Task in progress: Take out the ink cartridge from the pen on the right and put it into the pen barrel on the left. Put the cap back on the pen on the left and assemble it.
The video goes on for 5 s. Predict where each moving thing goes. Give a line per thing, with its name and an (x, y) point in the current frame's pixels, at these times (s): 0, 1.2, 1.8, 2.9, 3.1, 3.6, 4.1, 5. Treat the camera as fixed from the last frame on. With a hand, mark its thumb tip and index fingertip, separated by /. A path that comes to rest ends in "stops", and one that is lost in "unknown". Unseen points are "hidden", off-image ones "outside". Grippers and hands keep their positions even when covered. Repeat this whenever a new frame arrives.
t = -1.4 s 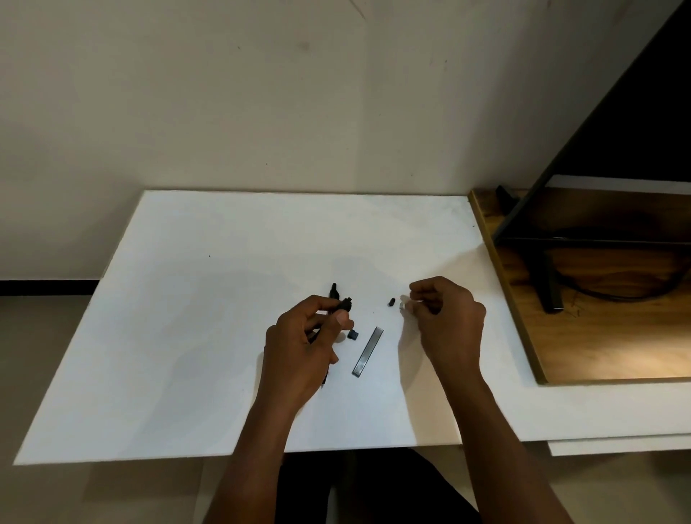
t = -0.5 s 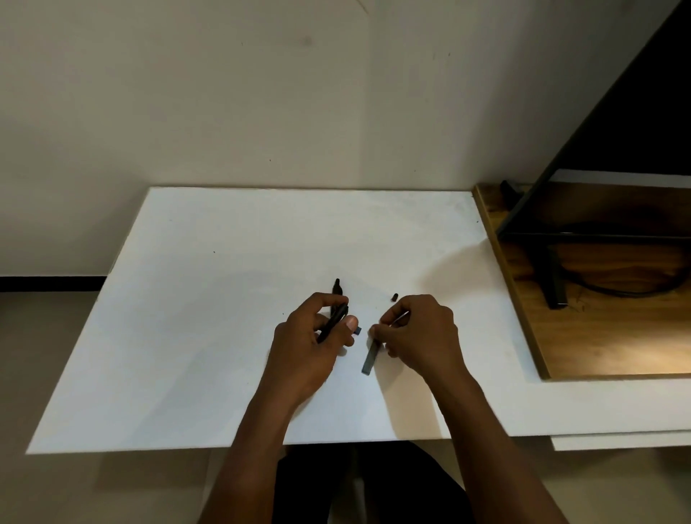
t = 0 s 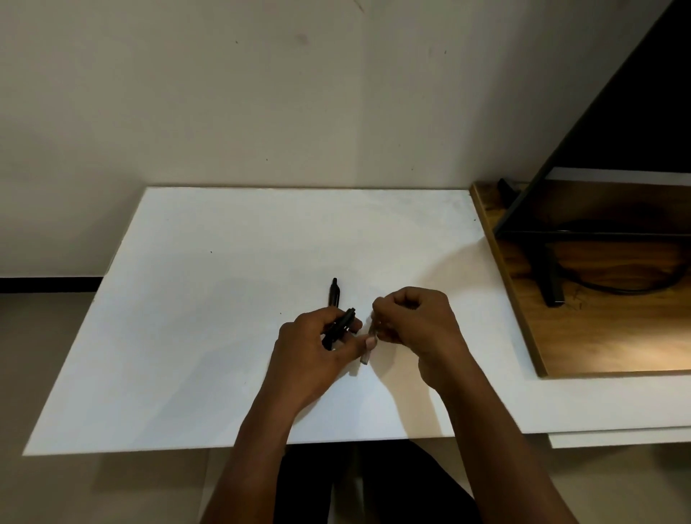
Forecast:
black mechanical pencil: (336, 331) (276, 296) (303, 310) (345, 338) (339, 329) (342, 322) (341, 323) (334, 321)
gray pencil lead case: (371, 338) (331, 298) (357, 296) (370, 338) stops
thin pencil lead: hidden hidden (384, 283) hidden hidden (367, 295) (367, 297) hidden
left hand: (373, 334)/(359, 324) (304, 274)/(307, 277) (331, 304)/(334, 299) (364, 342)/(356, 350) (363, 329)/(361, 334) (365, 313)/(363, 315) (363, 313)/(362, 317) (358, 310)/(363, 316)
right hand: (379, 313)/(378, 315) (356, 317)/(344, 311) (402, 274)/(391, 277) (383, 328)/(383, 333) (385, 313)/(386, 317) (389, 272)/(384, 279) (391, 273)/(383, 280) (357, 305)/(351, 294)

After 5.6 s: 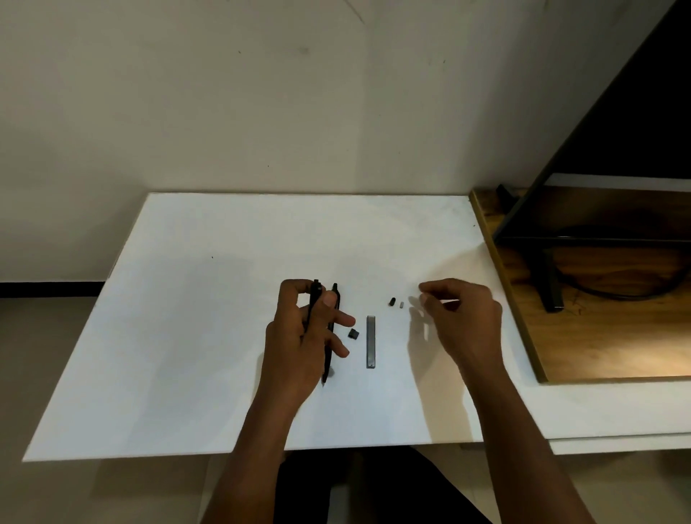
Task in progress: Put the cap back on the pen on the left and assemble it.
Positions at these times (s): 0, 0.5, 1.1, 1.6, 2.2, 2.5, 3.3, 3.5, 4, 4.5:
black mechanical pencil: (313, 306) (326, 313) (330, 319) (332, 324) (330, 315) (332, 313) (331, 315) (330, 316) (331, 322) (339, 321)
small black pencil end cap: (392, 301) (392, 301) (392, 301) (392, 301) (392, 301) (391, 299) (387, 305) (384, 297) (360, 299) (361, 306)
tiny white eraser: (402, 305) (404, 305) (359, 298) (360, 306) (358, 295) (356, 290) (350, 294) (349, 295) (354, 304) hidden
left hand: (326, 291)/(326, 294) (339, 300)/(353, 297) (346, 304)/(349, 301) (350, 311)/(353, 311) (345, 303)/(352, 299) (346, 302)/(354, 288) (339, 304)/(353, 291) (340, 306)/(351, 285) (345, 313)/(346, 305) (351, 313)/(353, 307)
right hand: (425, 292)/(423, 284) (411, 302)/(411, 304) (368, 297)/(363, 297) (372, 305)/(366, 309) (409, 285)/(403, 275) (394, 304)/(389, 293) (402, 306)/(391, 308) (390, 301)/(385, 298) (369, 301)/(359, 292) (367, 305)/(368, 297)

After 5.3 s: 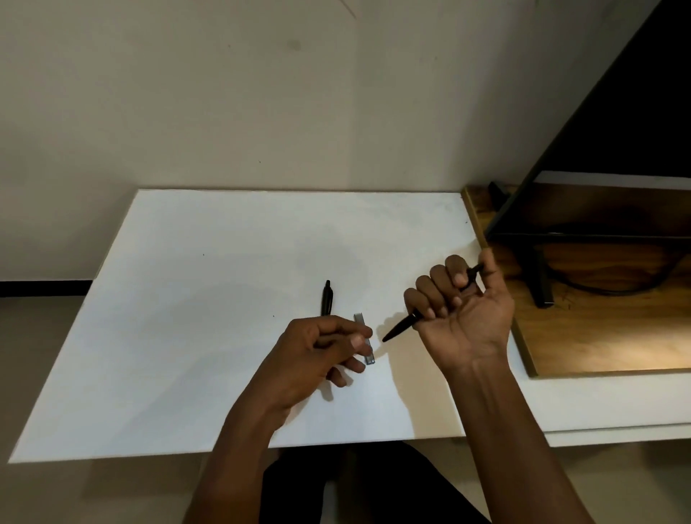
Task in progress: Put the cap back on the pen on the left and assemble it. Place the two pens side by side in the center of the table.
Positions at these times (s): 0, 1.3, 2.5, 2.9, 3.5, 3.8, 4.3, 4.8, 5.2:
black mechanical pencil: (430, 306) (433, 312) (355, 321) (289, 316) (305, 327) (313, 294) stops
small square lead case cap: (341, 332) (341, 332) (341, 332) (341, 332) (341, 332) (341, 332) (341, 329) (348, 309) (346, 312)
small black pencil end cap: (477, 268) (482, 284) (374, 263) (303, 266) (318, 283) stops
left hand: (359, 336)/(373, 333) (373, 335)/(384, 336) (353, 318)/(353, 315) (298, 309)/(294, 308) (314, 319)/(306, 321) (332, 313)/(335, 308) (341, 320)/(340, 316) (340, 308)/(344, 301) (337, 311)/(342, 304)
right hand: (475, 251)/(458, 285) (462, 267)/(470, 296) (355, 267)/(340, 265) (378, 276)/(368, 274) (381, 301)/(373, 295) (360, 323)/(372, 333) (364, 340)/(372, 344) (366, 334)/(367, 325) (360, 336)/(363, 327)

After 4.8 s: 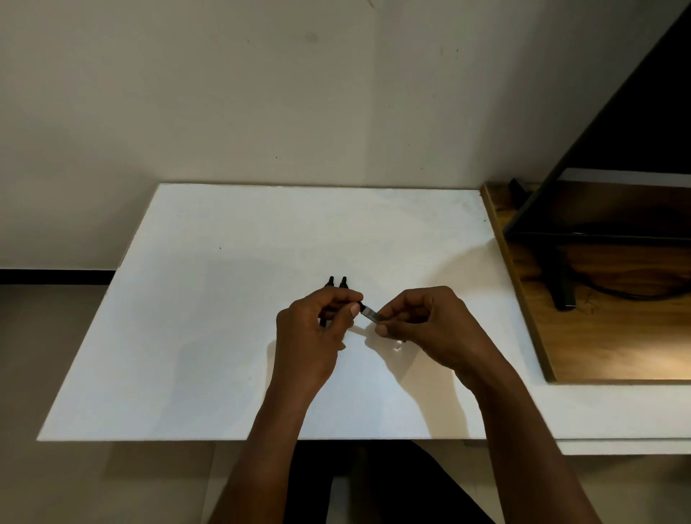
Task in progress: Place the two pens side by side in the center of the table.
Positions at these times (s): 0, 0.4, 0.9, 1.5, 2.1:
black mechanical pencil: (328, 286) (328, 286) (328, 286) (328, 286) (320, 321)
black mechanical pencil: (343, 285) (343, 285) (343, 285) (343, 285) (337, 322)
gray pencil lead case: (381, 323) (379, 327) (372, 335) (379, 325) (376, 301)
small square lead case cap: (361, 306) (359, 309) (363, 306) (374, 299) (374, 298)
left hand: (352, 305)/(357, 298) (350, 307)/(355, 300) (356, 307)/(361, 292) (333, 316)/(317, 305) (325, 314)/(319, 310)
right hand: (379, 331)/(379, 322) (372, 333)/(375, 324) (365, 335)/(372, 328) (369, 323)/(390, 325) (335, 318)/(343, 319)

